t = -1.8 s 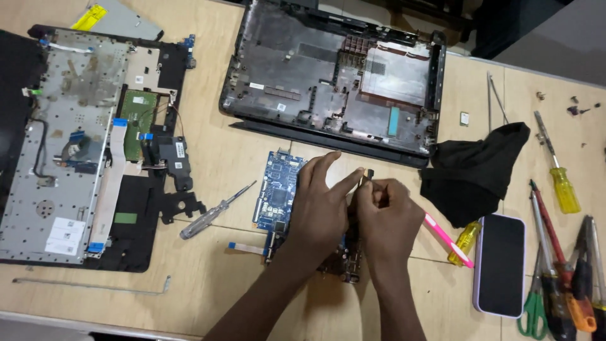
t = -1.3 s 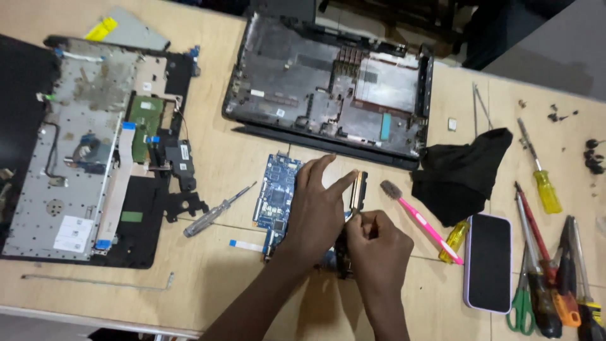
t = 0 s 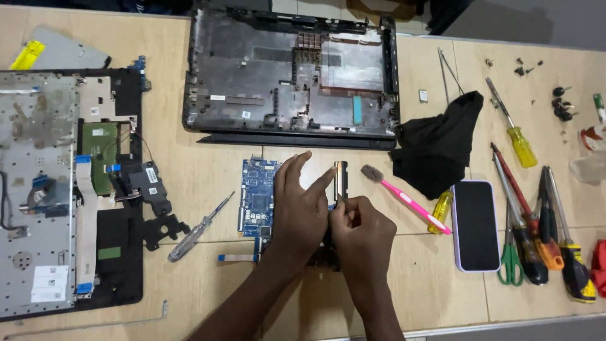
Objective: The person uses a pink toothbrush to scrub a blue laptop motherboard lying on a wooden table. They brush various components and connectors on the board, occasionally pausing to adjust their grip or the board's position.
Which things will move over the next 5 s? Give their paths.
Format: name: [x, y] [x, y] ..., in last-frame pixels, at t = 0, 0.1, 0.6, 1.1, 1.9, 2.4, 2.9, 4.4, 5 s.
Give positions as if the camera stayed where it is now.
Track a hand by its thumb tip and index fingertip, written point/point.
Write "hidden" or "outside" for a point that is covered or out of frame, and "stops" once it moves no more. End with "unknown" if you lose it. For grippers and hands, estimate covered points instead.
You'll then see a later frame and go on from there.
left hand: [313, 190]/[335, 168] [314, 191]/[334, 169] [329, 191]/[334, 176] [323, 190]/[333, 178] [317, 192]/[325, 177] [319, 196]/[329, 177] [317, 195]/[330, 175] [332, 194]/[334, 175] [331, 195]/[336, 176]
right hand: [342, 210]/[342, 214] [345, 214]/[343, 219] [345, 175]/[343, 178] [345, 182]/[347, 186] [350, 210]/[347, 222] [343, 175]/[342, 184] [343, 170]/[345, 183] [349, 198]/[348, 210] [350, 179]/[351, 179]

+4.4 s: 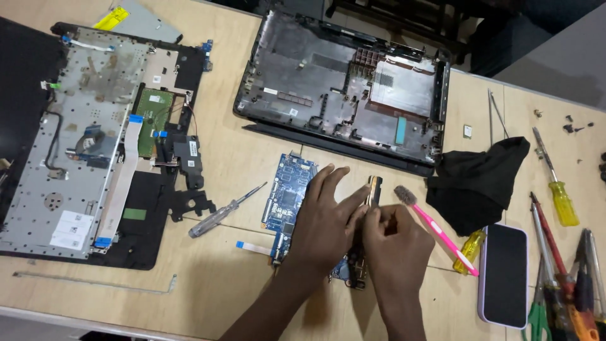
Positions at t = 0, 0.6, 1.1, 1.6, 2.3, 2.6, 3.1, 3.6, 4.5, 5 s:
pink toothbrush: [437, 230] [437, 230] [437, 230] [437, 230] [437, 230] [437, 230] [437, 230] [437, 230] [371, 231] [368, 234]
small metal blade: hidden hidden hidden hidden hidden hidden [382, 224] [401, 243] stops
left hand: [361, 205]/[367, 187] [359, 206]/[369, 188] [355, 211]/[366, 195] [353, 206]/[368, 190] [347, 203]/[364, 188] [343, 234]/[351, 220] [352, 220]/[360, 206] [358, 214]/[374, 187] [362, 211]/[371, 192] [355, 212]/[372, 189]
right hand: [377, 213]/[374, 225] [381, 194]/[382, 195] [379, 187]/[376, 191] [376, 195]/[375, 200] [377, 224]/[372, 227] [374, 223]/[375, 223] [383, 234]/[385, 227] [434, 243]/[454, 229] [361, 286]/[374, 241] [354, 274]/[369, 237]

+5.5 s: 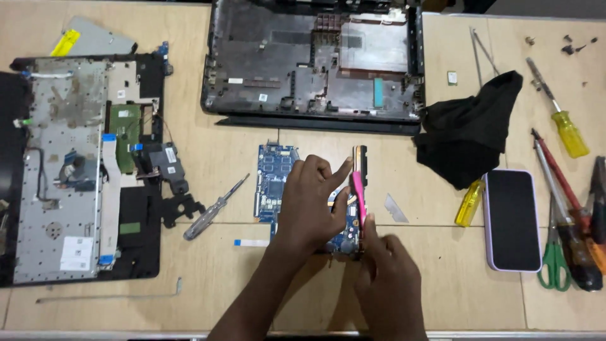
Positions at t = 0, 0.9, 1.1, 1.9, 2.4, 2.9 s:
pink toothbrush: [363, 210] [367, 201] [367, 178] [374, 211] [366, 193] [365, 176]
left hand: [345, 189]/[354, 160] [347, 190]/[357, 164] [346, 188]/[357, 165] [349, 188]/[356, 163] [346, 187]/[357, 172] [350, 188]/[356, 174]
right hand: [367, 259]/[369, 217] [370, 243]/[370, 203] [367, 209]/[367, 178] [382, 240]/[377, 206] [364, 229]/[363, 191] [359, 220]/[358, 184]

